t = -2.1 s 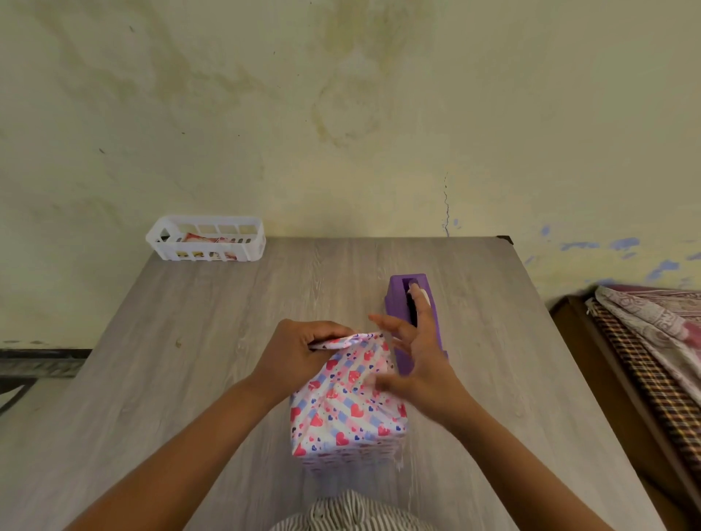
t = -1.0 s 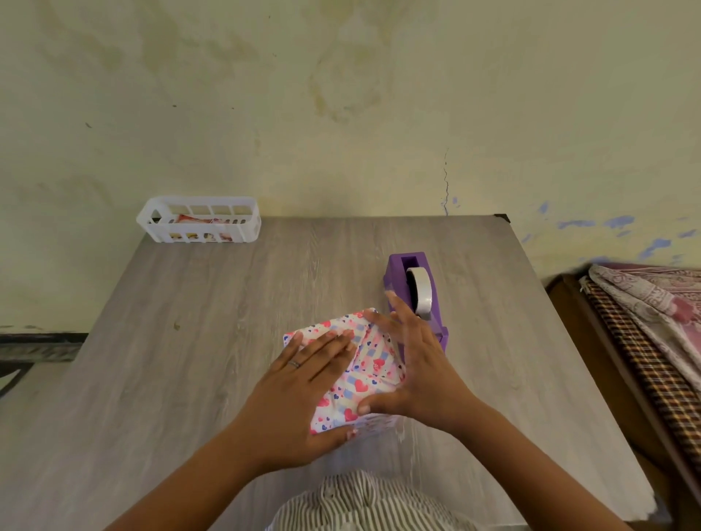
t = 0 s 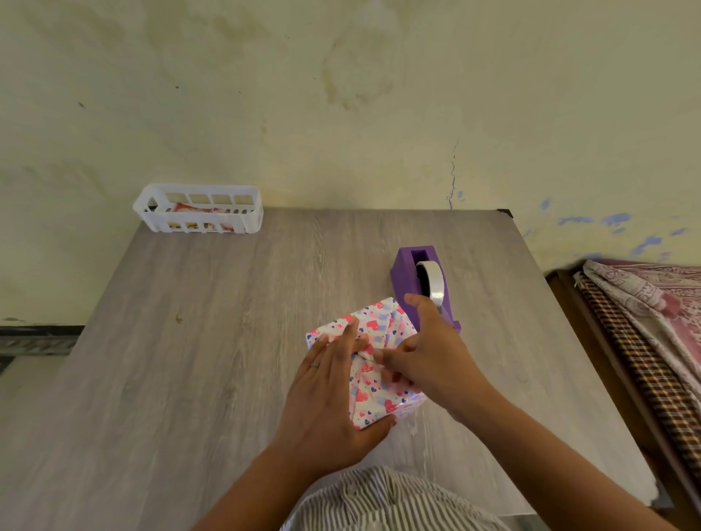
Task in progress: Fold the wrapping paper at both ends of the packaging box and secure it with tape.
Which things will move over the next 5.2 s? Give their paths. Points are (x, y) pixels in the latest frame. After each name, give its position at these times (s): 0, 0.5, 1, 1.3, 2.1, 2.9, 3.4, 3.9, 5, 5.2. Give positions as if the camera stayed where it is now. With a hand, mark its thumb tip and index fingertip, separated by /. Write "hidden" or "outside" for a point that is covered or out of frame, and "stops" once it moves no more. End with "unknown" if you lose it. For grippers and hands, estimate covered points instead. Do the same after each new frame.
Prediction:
box wrapped in heart-patterned paper: (367, 362) (370, 362) (366, 356) (361, 342) stops
left hand: (402, 412)/(356, 320) (395, 418)/(374, 349) (400, 412)/(376, 308) (406, 382)/(368, 311) (401, 382)/(367, 304) (399, 379)/(366, 300) (401, 378)/(363, 303) (404, 380)/(360, 296) (404, 381)/(371, 284) (402, 382)/(363, 311)
right hand: (371, 347)/(396, 300) (388, 377)/(423, 321) (387, 400)/(396, 364) (389, 370)/(392, 335) (436, 324)/(442, 325) (450, 343)/(448, 337) (468, 346)/(465, 355) (389, 291)/(392, 314) (414, 319)/(435, 343) (449, 311)/(462, 323)

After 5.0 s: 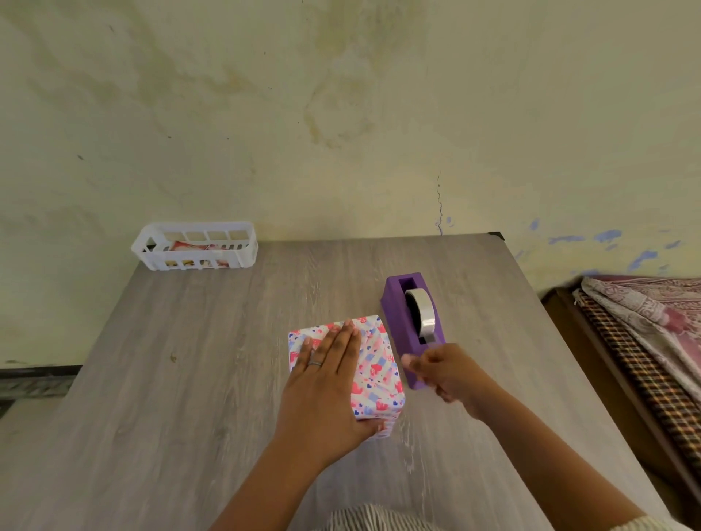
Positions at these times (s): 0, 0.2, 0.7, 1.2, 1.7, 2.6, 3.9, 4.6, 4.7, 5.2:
box wrapped in heart-patterned paper: (348, 376) (347, 375) (343, 374) (338, 375) (336, 375) (345, 373) (376, 382) (374, 379) (372, 378) (364, 374)
left hand: (390, 421)/(355, 320) (389, 421)/(351, 346) (390, 419)/(348, 345) (390, 413)/(348, 336) (390, 412)/(346, 336) (398, 415)/(347, 331) (347, 399)/(318, 345) (340, 402)/(283, 324) (330, 385)/(284, 331) (305, 415)/(345, 343)
right hand: (403, 352)/(424, 376) (440, 341)/(453, 353) (432, 348)/(433, 346) (442, 371)/(441, 351) (432, 376)/(433, 376) (457, 375)/(459, 392) (321, 343)/(351, 346) (380, 356)/(397, 365) (381, 363)/(392, 356) (373, 379)/(397, 342)

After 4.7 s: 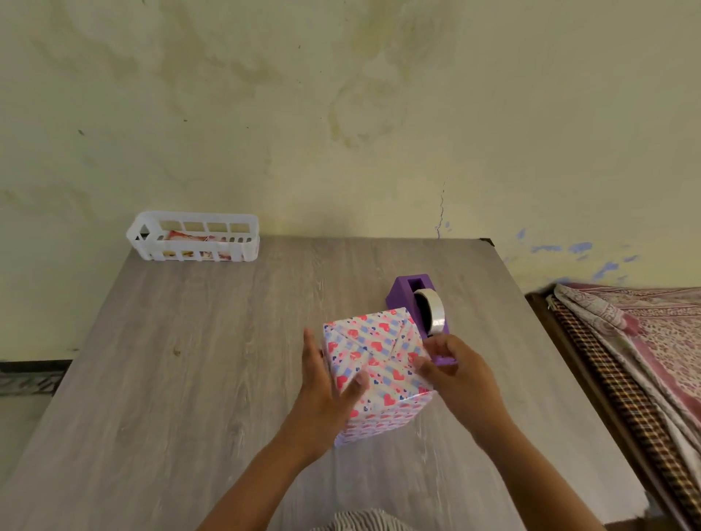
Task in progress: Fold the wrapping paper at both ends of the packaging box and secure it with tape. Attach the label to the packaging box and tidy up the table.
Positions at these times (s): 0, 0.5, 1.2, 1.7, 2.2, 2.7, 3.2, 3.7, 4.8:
box wrapped in heart-patterned paper: (378, 372) (391, 369) (371, 392) (367, 387) (364, 376) (357, 369) stops
white plastic basket: (195, 237) (195, 237) (195, 237) (195, 237) (195, 237) (195, 237) (197, 240) (195, 278) (195, 340)
red-bordered gift label: hidden hidden hidden hidden hidden hidden (175, 231) (175, 231) (171, 358)
left hand: (374, 372)/(320, 321) (380, 395)/(379, 334) (354, 428)/(310, 366) (303, 366)/(308, 363) (312, 351)/(314, 353) (247, 327)/(230, 298) (176, 266)/(172, 239) (170, 301)/(177, 293) (175, 370)/(180, 359)
right hand: (413, 354)/(421, 348) (415, 367)/(422, 335) (406, 394)/(402, 360) (408, 349)/(402, 364) (400, 345)/(392, 356) (323, 293)/(317, 284) (231, 259)/(233, 234) (247, 276)/(240, 271) (181, 336)/(187, 342)

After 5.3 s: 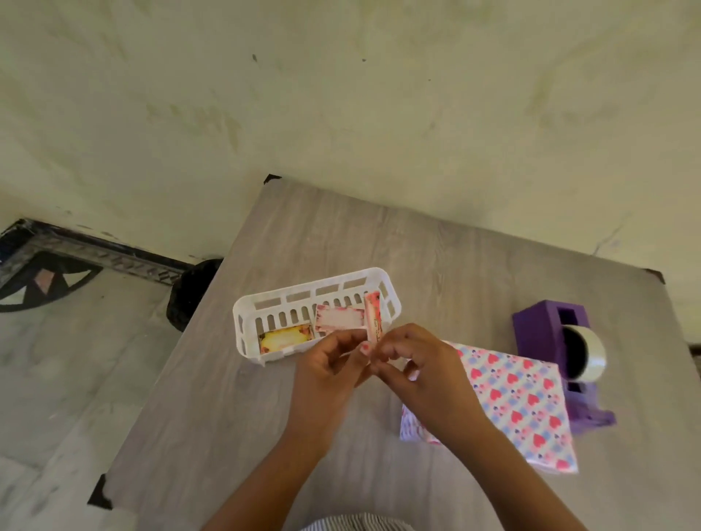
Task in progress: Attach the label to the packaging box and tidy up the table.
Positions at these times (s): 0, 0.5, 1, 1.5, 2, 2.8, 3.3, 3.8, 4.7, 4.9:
box wrapped in heart-patterned paper: (495, 407) (495, 407) (495, 407) (495, 407) (495, 407) (495, 407) (469, 395) (477, 397) stops
red-bordered gift label: (373, 319) (414, 355) (417, 360) (434, 372) (483, 358) (481, 373) (473, 355) (473, 369) (463, 365) (475, 369)
white label backing paper: hidden hidden hidden (446, 404) (411, 376) (532, 475) stops
left hand: (371, 346)/(371, 330) (409, 401)/(417, 382) (409, 402)/(423, 391) (386, 375)/(392, 376) (363, 348)/(367, 346) (480, 369)/(478, 356) (472, 354)/(451, 325) (472, 353)/(457, 337) stops
right hand: (368, 363)/(371, 361) (409, 406)/(421, 409) (410, 415)/(425, 415) (455, 395)/(463, 405) (497, 382)/(508, 387) (512, 397)/(509, 370) (478, 352)/(492, 324) (510, 377)/(494, 378) (472, 358)/(499, 324) (498, 361)/(525, 330)

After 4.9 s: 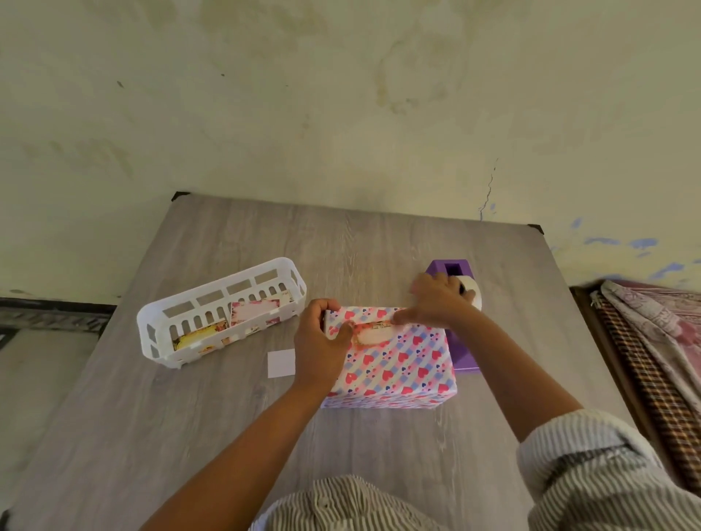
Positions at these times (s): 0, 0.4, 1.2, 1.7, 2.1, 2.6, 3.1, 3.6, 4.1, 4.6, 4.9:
red-bordered gift label: (376, 333) (382, 331) (396, 338) (395, 339) (394, 338) (370, 332) (369, 333) (375, 339) (377, 337) (385, 339) (385, 339)
left hand: (355, 316)/(340, 306) (363, 319)/(363, 299) (388, 340)/(405, 311) (390, 342)/(403, 312) (389, 344)/(404, 311) (343, 319)/(334, 310) (352, 329)/(348, 313) (351, 324)/(347, 312) (352, 324)/(352, 295) (367, 345)/(380, 317) (366, 345)/(380, 315)
right hand: (387, 319)/(411, 289) (402, 317)/(429, 292) (407, 326)/(455, 318) (408, 335)/(455, 328) (409, 330)/(451, 322) (358, 323)/(406, 289) (358, 321)/(406, 291) (357, 341)/(412, 305) (357, 340)/(422, 299) (387, 344)/(437, 284) (408, 336)/(467, 292)

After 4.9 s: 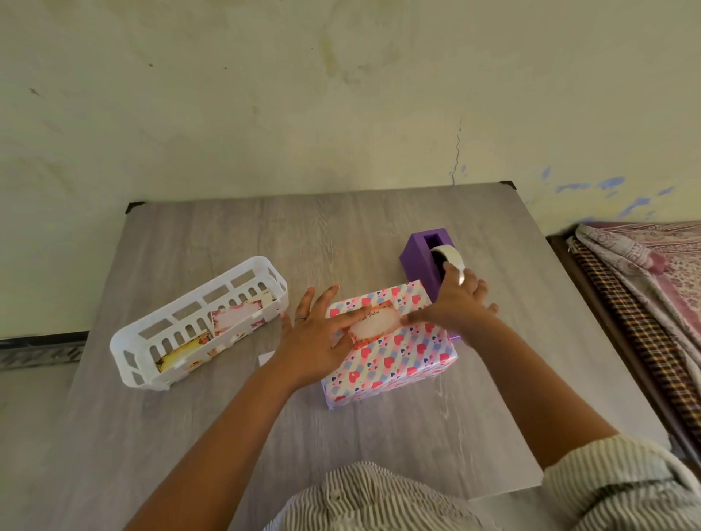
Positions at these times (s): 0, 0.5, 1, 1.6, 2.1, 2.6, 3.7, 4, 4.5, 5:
red-bordered gift label: (375, 323) (372, 319) (355, 322) (363, 332) (373, 329) (373, 325) (367, 327) stops
left hand: (356, 333)/(366, 300) (357, 331)/(341, 285) (335, 314)/(335, 302) (330, 312)/(333, 301) (352, 335)/(336, 301) (355, 336)/(336, 303) (340, 321)/(333, 304) (343, 324)/(333, 305) (339, 322)/(320, 293) (341, 323)/(321, 298)
right hand: (397, 316)/(449, 261) (355, 314)/(408, 260) (339, 315)/(381, 262) (335, 317)/(366, 257) (330, 325)/(331, 297) (357, 307)/(359, 283) (360, 344)/(387, 269) (371, 343)/(386, 284) (358, 334)/(372, 277) (383, 328)/(390, 269)

